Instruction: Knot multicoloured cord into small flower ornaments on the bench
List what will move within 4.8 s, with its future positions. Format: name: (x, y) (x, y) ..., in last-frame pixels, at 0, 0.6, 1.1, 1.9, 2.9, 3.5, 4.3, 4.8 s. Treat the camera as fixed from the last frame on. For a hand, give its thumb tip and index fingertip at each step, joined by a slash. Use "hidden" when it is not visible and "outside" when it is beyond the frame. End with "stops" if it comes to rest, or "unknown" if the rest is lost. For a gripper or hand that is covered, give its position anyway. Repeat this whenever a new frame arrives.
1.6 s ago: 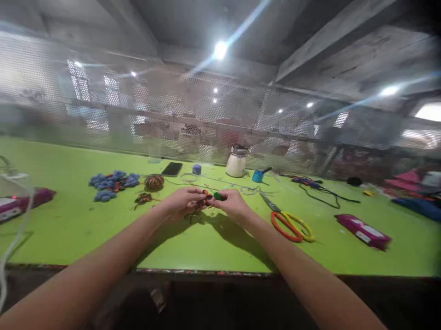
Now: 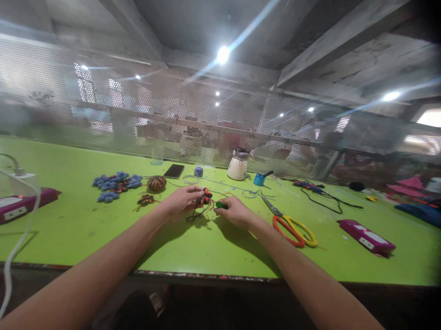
left hand: (208, 193)/(207, 192) (205, 194)/(205, 195) (208, 194)/(208, 194) (212, 201)/(213, 191) (210, 199)/(211, 194) (208, 195)/(207, 187) stops
right hand: (215, 211)/(221, 215) (215, 207)/(222, 213) (213, 207)/(215, 214) (210, 204)/(210, 213) unknown

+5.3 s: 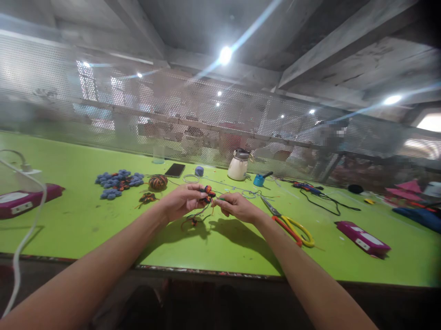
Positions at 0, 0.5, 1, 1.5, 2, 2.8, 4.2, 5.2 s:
multicoloured cord flower: (208, 194) (208, 199) (211, 196) (211, 197) (197, 177) (204, 187) (208, 194) (207, 197)
green-handled crochet hook: (220, 200) (220, 202) (215, 198) (211, 194) (206, 191) hidden hidden hidden
left hand: (208, 197)/(210, 192) (207, 201)/(211, 197) (210, 199)/(210, 193) (210, 196)/(214, 197) (195, 178)/(200, 177) (205, 188)/(209, 186) (210, 194)/(215, 195) (209, 198)/(216, 197)
right hand: (215, 202)/(218, 213) (215, 206)/(218, 213) (211, 202)/(219, 214) (213, 205)/(215, 211) (212, 197)/(213, 202) (211, 204)/(211, 207) (212, 189)/(209, 190) (213, 183)/(217, 189)

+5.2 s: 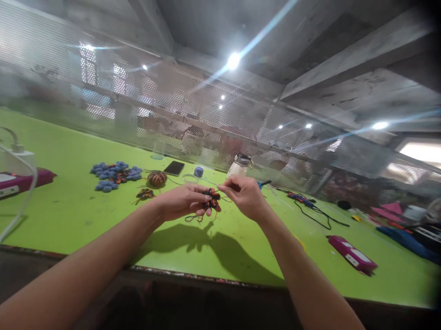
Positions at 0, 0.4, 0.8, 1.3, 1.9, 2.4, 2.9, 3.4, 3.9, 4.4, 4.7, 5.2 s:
left hand: (213, 201)/(220, 200) (213, 198)/(213, 197) (213, 199)/(217, 195) (210, 195)/(216, 189) (210, 190)/(213, 192) (210, 201)/(213, 200) (214, 201)/(216, 199) (213, 206)/(217, 200) (211, 207)/(216, 201) (213, 204)/(214, 200) (210, 200)/(210, 197) (210, 201)/(208, 198)
right hand: (219, 186)/(222, 193) (212, 197)/(213, 204) (213, 183)/(218, 189) (218, 184)/(221, 192) (221, 191)/(223, 198) (221, 199)/(225, 205) (226, 199)/(228, 203) (226, 197)/(228, 201) (231, 202)/(230, 206) (224, 195)/(224, 201) (216, 199)/(219, 204) (222, 198)/(221, 203)

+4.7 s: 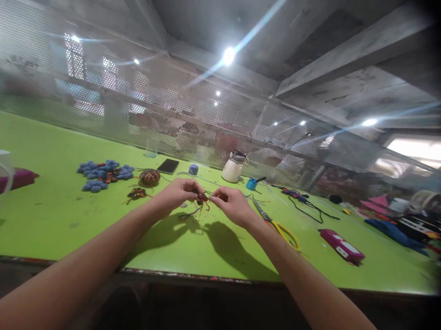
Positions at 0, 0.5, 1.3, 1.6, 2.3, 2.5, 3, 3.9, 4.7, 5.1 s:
multicoloured cord flower: (201, 198) (202, 198) (206, 201) (206, 201) (206, 206) (206, 208) (202, 211) (206, 201) stops
green-handled crochet hook: hidden hidden (223, 207) (224, 206) (223, 201) (223, 207) (221, 200) (221, 199) (225, 197) (229, 197)
left hand: (203, 199)/(204, 195) (204, 200)/(202, 197) (208, 203)/(203, 200) (209, 203)/(204, 202) (210, 206)/(204, 207) (209, 206)/(204, 208) (205, 212)/(202, 210) (203, 206)/(211, 199) (209, 201)/(211, 201) (208, 199)/(209, 200)

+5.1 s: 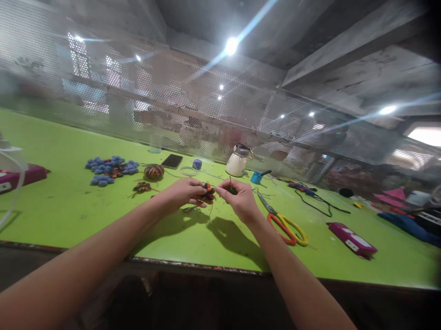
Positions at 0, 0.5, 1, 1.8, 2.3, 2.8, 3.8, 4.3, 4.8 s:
green-handled crochet hook: (232, 190) (225, 196) (223, 197) (221, 197) (223, 196) (222, 197) (230, 193) (225, 210) (229, 199)
left hand: (210, 192)/(212, 193) (209, 184)/(211, 183) (210, 185)/(216, 183) (207, 186)/(213, 189) (202, 184)/(208, 186) unknown
right hand: (216, 190)/(218, 193) (210, 197)/(213, 202) (207, 190)/(212, 200) (212, 195)/(213, 197) (209, 195)/(209, 200) (208, 197)/(205, 189) (212, 193)/(216, 193) (208, 189)/(213, 199) (216, 189)/(217, 194)

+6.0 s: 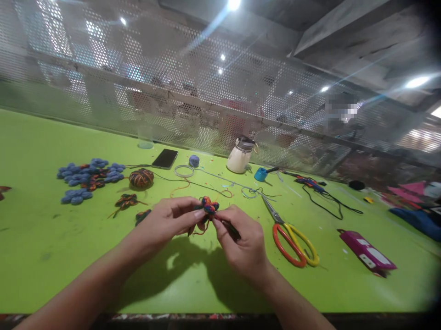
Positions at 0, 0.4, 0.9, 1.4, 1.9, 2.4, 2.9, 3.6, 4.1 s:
multicoloured cord flower: (209, 208) (211, 211) (212, 212) (212, 213) (214, 216) (213, 219) (213, 219) (204, 206) (208, 210)
green-handled crochet hook: (231, 230) (231, 234) (236, 228) (241, 222) (246, 217) (241, 217) (237, 218) (228, 214) (228, 217)
left hand: (205, 217)/(210, 218) (210, 213)/(209, 223) (209, 215)/(208, 227) (211, 215)/(208, 224) (216, 217)/(212, 227) (215, 216)/(211, 230) (213, 219)/(212, 225) (205, 208)/(206, 215) (206, 211)/(208, 216)
right hand: (218, 225)/(211, 222) (218, 229)/(213, 209) (219, 235)/(207, 220) (220, 235)/(210, 222) (225, 212)/(225, 211) (223, 211)/(224, 213) (220, 207)/(220, 210) (227, 218)/(215, 214) (216, 223)/(215, 233)

